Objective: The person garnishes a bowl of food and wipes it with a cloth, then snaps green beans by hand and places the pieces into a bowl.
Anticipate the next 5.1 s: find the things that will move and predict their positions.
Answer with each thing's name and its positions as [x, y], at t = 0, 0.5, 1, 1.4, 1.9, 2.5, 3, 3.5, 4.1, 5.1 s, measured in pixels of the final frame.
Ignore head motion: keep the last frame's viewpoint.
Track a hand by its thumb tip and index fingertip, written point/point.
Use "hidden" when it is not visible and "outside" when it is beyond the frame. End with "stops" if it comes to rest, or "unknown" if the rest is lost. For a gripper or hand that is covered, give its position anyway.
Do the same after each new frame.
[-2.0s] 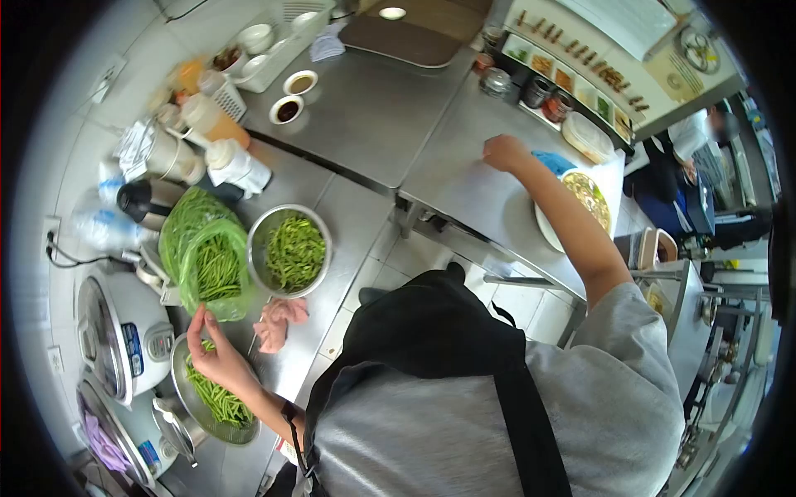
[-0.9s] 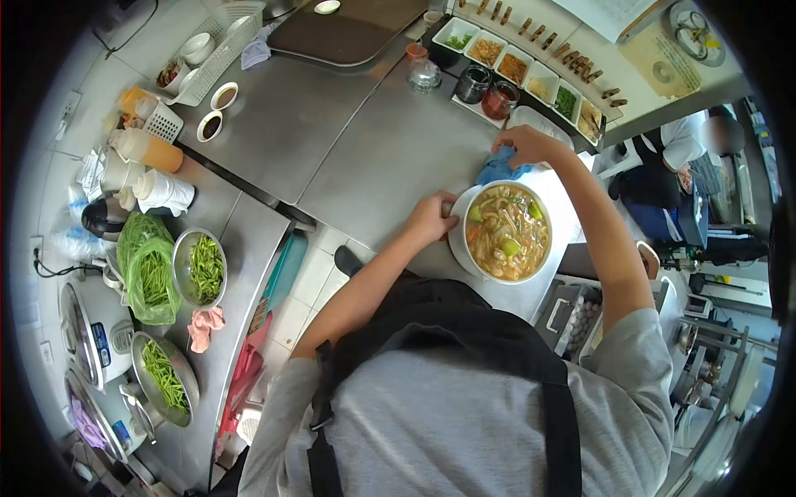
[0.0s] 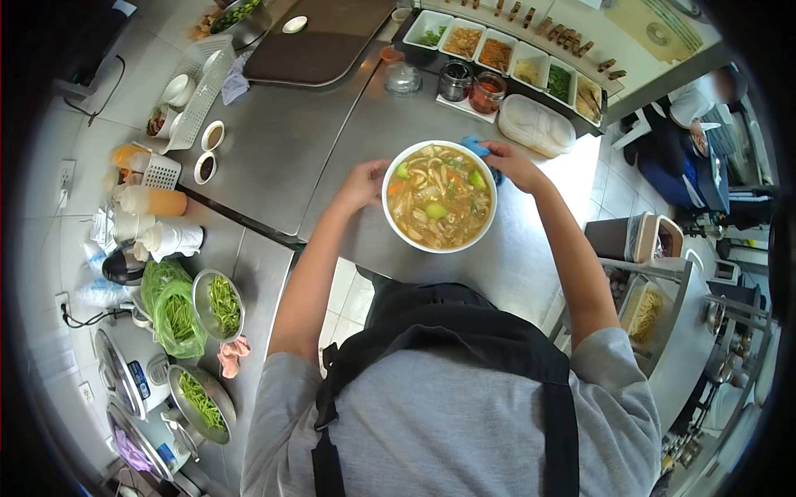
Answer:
white bowl of soup: [439, 196] [438, 198] [439, 197] [431, 191] [431, 189] [430, 189] [424, 188] [389, 181] [389, 129] [387, 124]
white plate: [425, 231] [423, 238] [422, 246] [429, 246] [427, 246] [436, 243] [425, 244] [392, 238] [386, 183] [386, 175]
blue cloth: [481, 152] [452, 142] [499, 212] [470, 244] [464, 247] [505, 151] [518, 238] [509, 205] stops
left hand: [389, 178]/[396, 165] [396, 155]/[394, 161] [392, 166]/[390, 167] [381, 207]/[387, 205] [386, 248]/[379, 232] [393, 218]/[388, 203] [380, 210]/[382, 203] [344, 193]/[335, 177] [344, 140]/[337, 124] [327, 172]/[322, 161]
right hand: [480, 156]/[473, 150] [439, 140]/[440, 141] [490, 183]/[503, 188] [474, 223]/[476, 232] [455, 270]/[455, 262] [487, 171]/[484, 155] [533, 245]/[526, 230] [426, 36]/[433, 30] [453, 33]/[453, 31] [461, 53]/[453, 50]

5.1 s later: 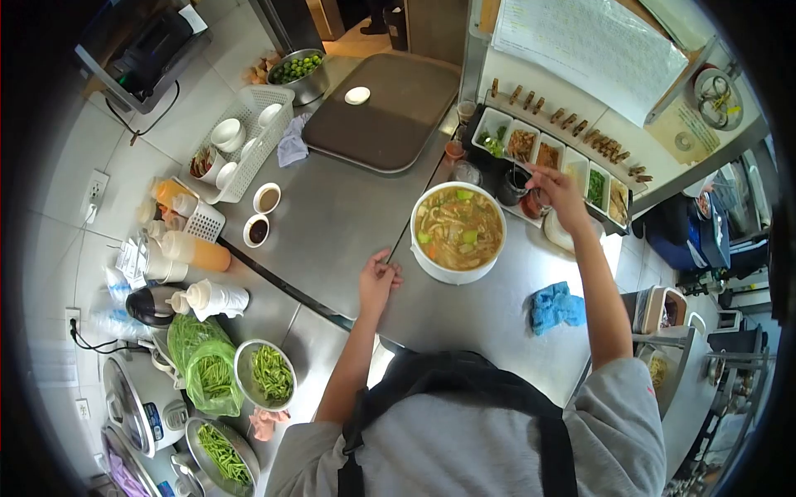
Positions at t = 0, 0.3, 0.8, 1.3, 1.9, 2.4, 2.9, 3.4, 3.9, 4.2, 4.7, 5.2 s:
blue cloth: [556, 308] [556, 308] [556, 308] [556, 308] [556, 308] [556, 308] [556, 308] [556, 308] [556, 308] [556, 308] [551, 309] [472, 372]
metal spoon: [511, 159] [504, 182] [499, 134] [510, 142] hidden hidden hidden hidden hidden hidden hidden hidden
metal spoon: hidden hidden hidden hidden hidden hidden [534, 156] [544, 155] [495, 201] hidden hidden hidden
left hand: [395, 264]/[388, 252] [391, 268]/[386, 257] [384, 287]/[383, 281] [388, 291]/[386, 281] [385, 289]/[385, 281] [388, 291]/[387, 280] [389, 291]/[388, 281] [386, 288]/[387, 281] [387, 288]/[388, 281] [386, 290]/[386, 284] [403, 329]/[401, 322] [457, 376]/[447, 371]
right hand: [536, 176]/[527, 169] [532, 214]/[521, 196] [504, 140]/[501, 141] [536, 155]/[527, 148] [515, 138]/[519, 135] [546, 152]/[545, 151] [535, 148]/[535, 144] [550, 154]/[548, 149] [523, 212]/[514, 205] [549, 138]/[554, 142] [556, 289]/[562, 282] [470, 339]/[471, 339]

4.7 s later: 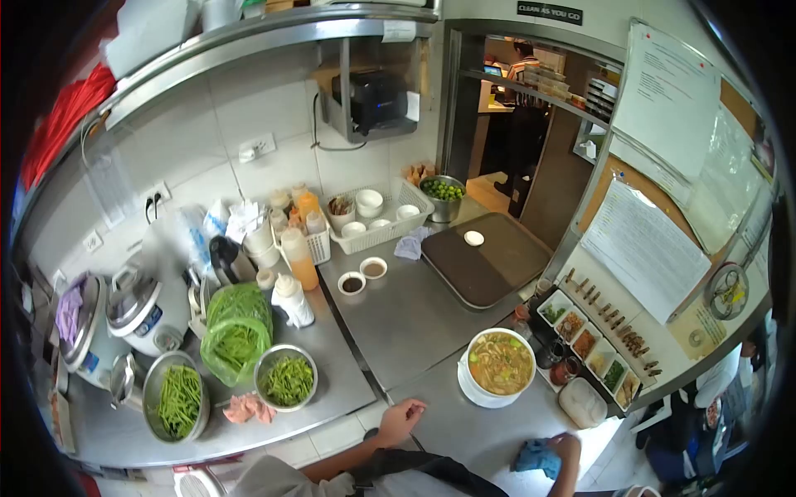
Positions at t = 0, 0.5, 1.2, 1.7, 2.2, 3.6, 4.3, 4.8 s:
blue cloth: [537, 457] [470, 458] [511, 433] stops
green bean: hidden hidden hidden hidden [224, 357] [243, 372] hidden hidden
left hand: [421, 412]/[423, 406] [446, 461]/[438, 456] [248, 351]/[248, 345] [221, 348]/[222, 346] [209, 358]/[209, 352] [238, 358]/[246, 356] [244, 349]/[243, 347] [244, 353]/[243, 347]
right hand: [548, 443]/[556, 441] [469, 440]/[469, 443] [302, 396]/[305, 381] [242, 352]/[240, 341] [241, 360]/[243, 359] [245, 377]/[246, 389] [265, 360]/[270, 361] [261, 361]/[260, 360]

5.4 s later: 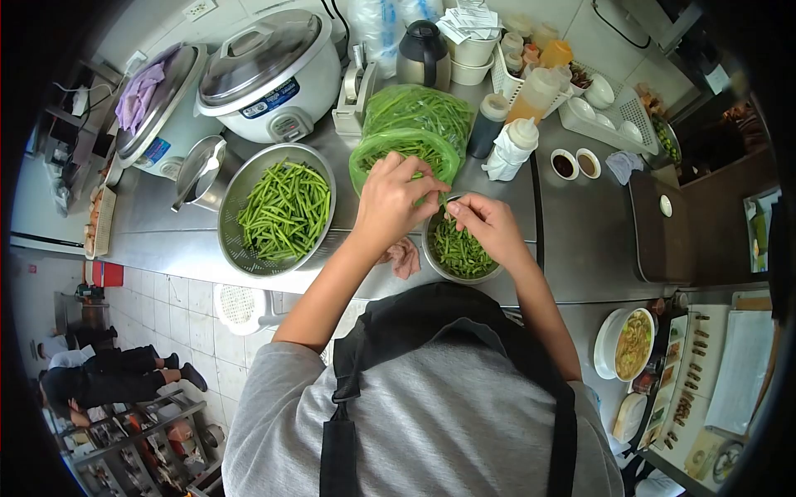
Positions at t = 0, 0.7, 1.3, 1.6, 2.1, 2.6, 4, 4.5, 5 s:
green bean: [443, 201] [463, 190] [428, 216] [438, 187] [501, 197] [485, 223] hidden hidden hidden
left hand: [431, 196]/[442, 188] [456, 208]/[452, 200] [422, 211]/[422, 213] [433, 180]/[434, 187] [490, 200]/[493, 192] [473, 227]/[483, 218] [348, 185]/[331, 166] [404, 163]/[407, 155] [437, 200]/[445, 191]
right hand: [454, 205]/[451, 213] [486, 205]/[480, 202] [639, 249]/[657, 270] [652, 285]/[651, 305] [609, 215]/[600, 209] [491, 227]/[485, 240] [512, 232]/[516, 240] [475, 226]/[472, 216] [454, 204]/[455, 210]

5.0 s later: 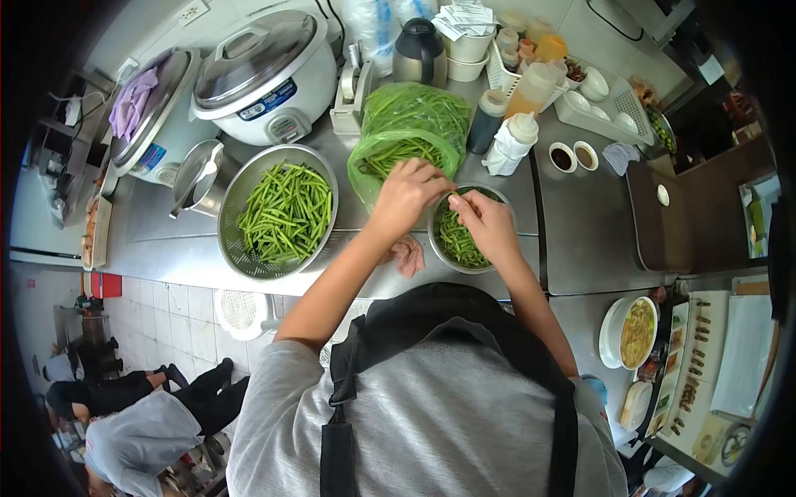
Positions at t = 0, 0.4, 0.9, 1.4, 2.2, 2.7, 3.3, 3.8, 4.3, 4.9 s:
green bean: hidden hidden hidden hidden hidden hidden hidden [415, 182] [473, 218] [462, 238]
left hand: [442, 196]/[450, 187] [454, 199]/[455, 193] [442, 176]/[444, 173] [324, 176]/[321, 177] [408, 157]/[409, 138] [400, 160]/[399, 144] [391, 173]/[398, 155] [409, 183]/[419, 177] [457, 220]/[464, 212] [451, 236]/[457, 225]
right hand: [459, 199]/[460, 206] [481, 189]/[465, 201] [459, 215]/[449, 228] [498, 216]/[493, 208] [608, 334]/[603, 328] [596, 319]/[592, 313] [604, 346]/[603, 344] [600, 317]/[595, 316] [484, 226]/[485, 218] [469, 249]/[473, 252]

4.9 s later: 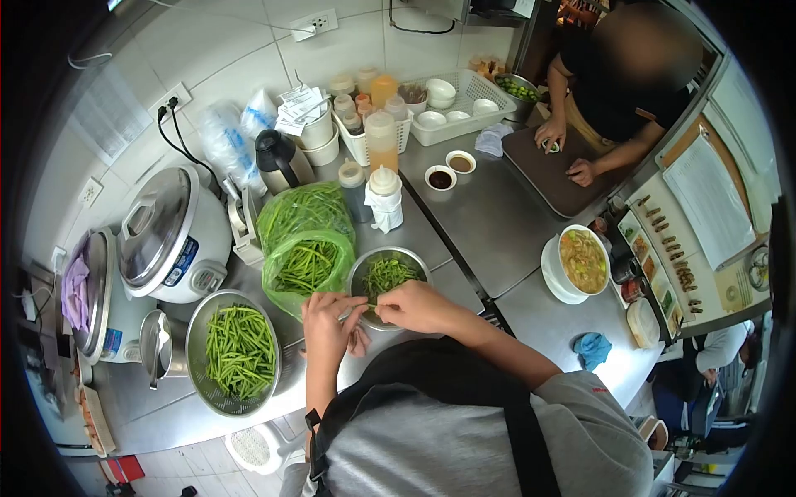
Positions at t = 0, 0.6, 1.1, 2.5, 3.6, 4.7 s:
green bean: [372, 307] [377, 286] [374, 299] hidden hidden hidden
green bean: hidden hidden hidden [319, 301] [359, 296] [358, 292]
left hand: [363, 310]/[362, 299] [369, 291]/[366, 286] [360, 280]/[358, 276] [298, 317]/[297, 311] [361, 305]/[360, 288] [357, 300]/[355, 287]
right hand: [381, 313]/[388, 312] [386, 272]/[383, 287] [378, 292]/[373, 311] [359, 294]/[349, 275] [368, 289]/[368, 308] [370, 290]/[366, 297]

